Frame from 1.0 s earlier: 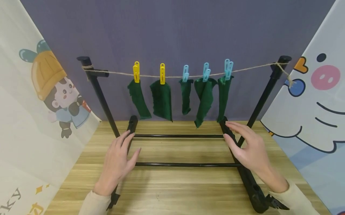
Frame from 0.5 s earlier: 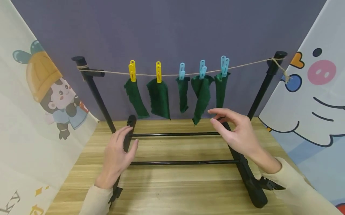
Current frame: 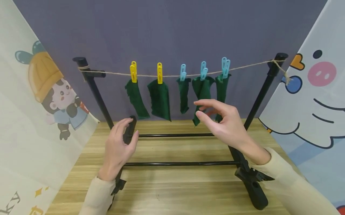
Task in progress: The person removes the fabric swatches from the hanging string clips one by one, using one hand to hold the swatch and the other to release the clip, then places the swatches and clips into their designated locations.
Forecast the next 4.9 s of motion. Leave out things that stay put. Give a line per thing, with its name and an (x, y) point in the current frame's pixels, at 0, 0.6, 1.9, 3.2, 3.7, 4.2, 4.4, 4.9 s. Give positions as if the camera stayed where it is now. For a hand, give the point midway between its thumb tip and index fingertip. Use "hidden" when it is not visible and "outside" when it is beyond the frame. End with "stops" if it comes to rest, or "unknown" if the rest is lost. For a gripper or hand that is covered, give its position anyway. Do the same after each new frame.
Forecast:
left hand: (135, 126) (134, 118) (130, 96) (130, 90) stops
right hand: (198, 110) (183, 98) (143, 76) (131, 69) (133, 69) (135, 68) (135, 67) (138, 62)

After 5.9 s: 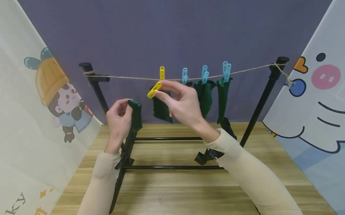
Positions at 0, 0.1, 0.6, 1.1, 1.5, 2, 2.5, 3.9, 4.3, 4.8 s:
narrow green fabric swatch: (136, 115) (136, 116) (135, 123) (137, 129) (140, 134) (141, 141) (141, 149) (139, 172) (136, 180) (132, 186)
yellow clothespin: (155, 90) (157, 91) (168, 102) (181, 116) (190, 123) (199, 131) (207, 141) (219, 168) (218, 174) (215, 176)
left hand: (133, 102) (133, 103) (133, 108) (135, 117) (137, 123) (140, 131) (142, 139) (143, 162) (140, 168) (138, 174)
right hand: (156, 90) (159, 92) (171, 104) (185, 117) (195, 124) (205, 131) (213, 140) (224, 171) (223, 178) (222, 184)

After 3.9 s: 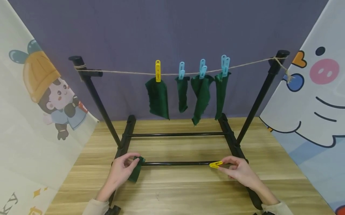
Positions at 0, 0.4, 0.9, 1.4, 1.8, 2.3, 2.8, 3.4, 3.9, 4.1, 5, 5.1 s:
narrow green fabric swatch: (136, 170) (133, 178) (128, 184) stops
yellow clothespin: (216, 164) (216, 170) (213, 173) stops
left hand: (140, 159) (137, 165) (135, 171) (137, 175) (135, 171) (136, 161) (139, 153) (143, 141) (144, 131) (145, 128) (149, 111) (150, 110)
right hand: (222, 167) (221, 174) (220, 180) (219, 179) (219, 177) (218, 168) (212, 157) (207, 145) (202, 133) (200, 130) (185, 102) (183, 100)

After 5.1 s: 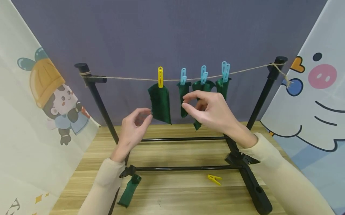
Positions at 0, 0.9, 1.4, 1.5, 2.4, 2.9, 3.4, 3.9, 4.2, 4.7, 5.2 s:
wide green fabric swatch: (160, 104) (160, 104) (163, 105) (164, 103) (163, 102) (164, 103) (159, 107) (155, 107) (153, 111) (152, 114) (152, 117)
yellow clothespin: (161, 77) (161, 77) (159, 75) (160, 77) (164, 78) (165, 77) (166, 75) (168, 78) (170, 83) (175, 90) (182, 101)
left hand: (152, 114) (156, 98) (158, 95) (158, 94) (156, 94) (155, 94) (153, 95) (151, 96) (149, 99) (148, 103) (148, 107)
right hand: (185, 104) (163, 77) (159, 71) (157, 73) (162, 74) (164, 72) (167, 69) (170, 72) (171, 79) (179, 91) (186, 102)

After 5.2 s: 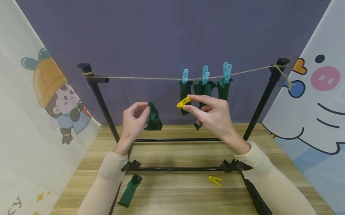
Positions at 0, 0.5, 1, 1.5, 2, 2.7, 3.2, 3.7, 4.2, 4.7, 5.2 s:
wide green fabric swatch: (154, 118) (153, 122) (152, 128) (150, 133) (150, 142) (152, 156) (152, 163) (148, 173) (144, 183) (142, 187) (143, 188)
yellow clothespin: (184, 102) (191, 111) (196, 117) (200, 124) (204, 135) (209, 148) (211, 159) (208, 170) (208, 179) (206, 181) (207, 183)
left hand: (150, 107) (149, 111) (149, 116) (149, 122) (150, 132) (152, 147) (150, 155) (150, 163) (148, 172) (146, 179) (145, 179)
right hand: (188, 103) (195, 111) (201, 118) (205, 126) (209, 136) (213, 149) (215, 161) (212, 174) (212, 181) (213, 187) (213, 187)

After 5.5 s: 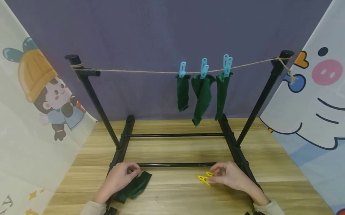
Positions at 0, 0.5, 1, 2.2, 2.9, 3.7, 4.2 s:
left hand: (141, 173) (143, 165) (145, 162) (157, 146) (165, 130) (173, 106) (178, 93)
right hand: (211, 177) (210, 167) (212, 161) (209, 141) (210, 118) (200, 91) (190, 75)

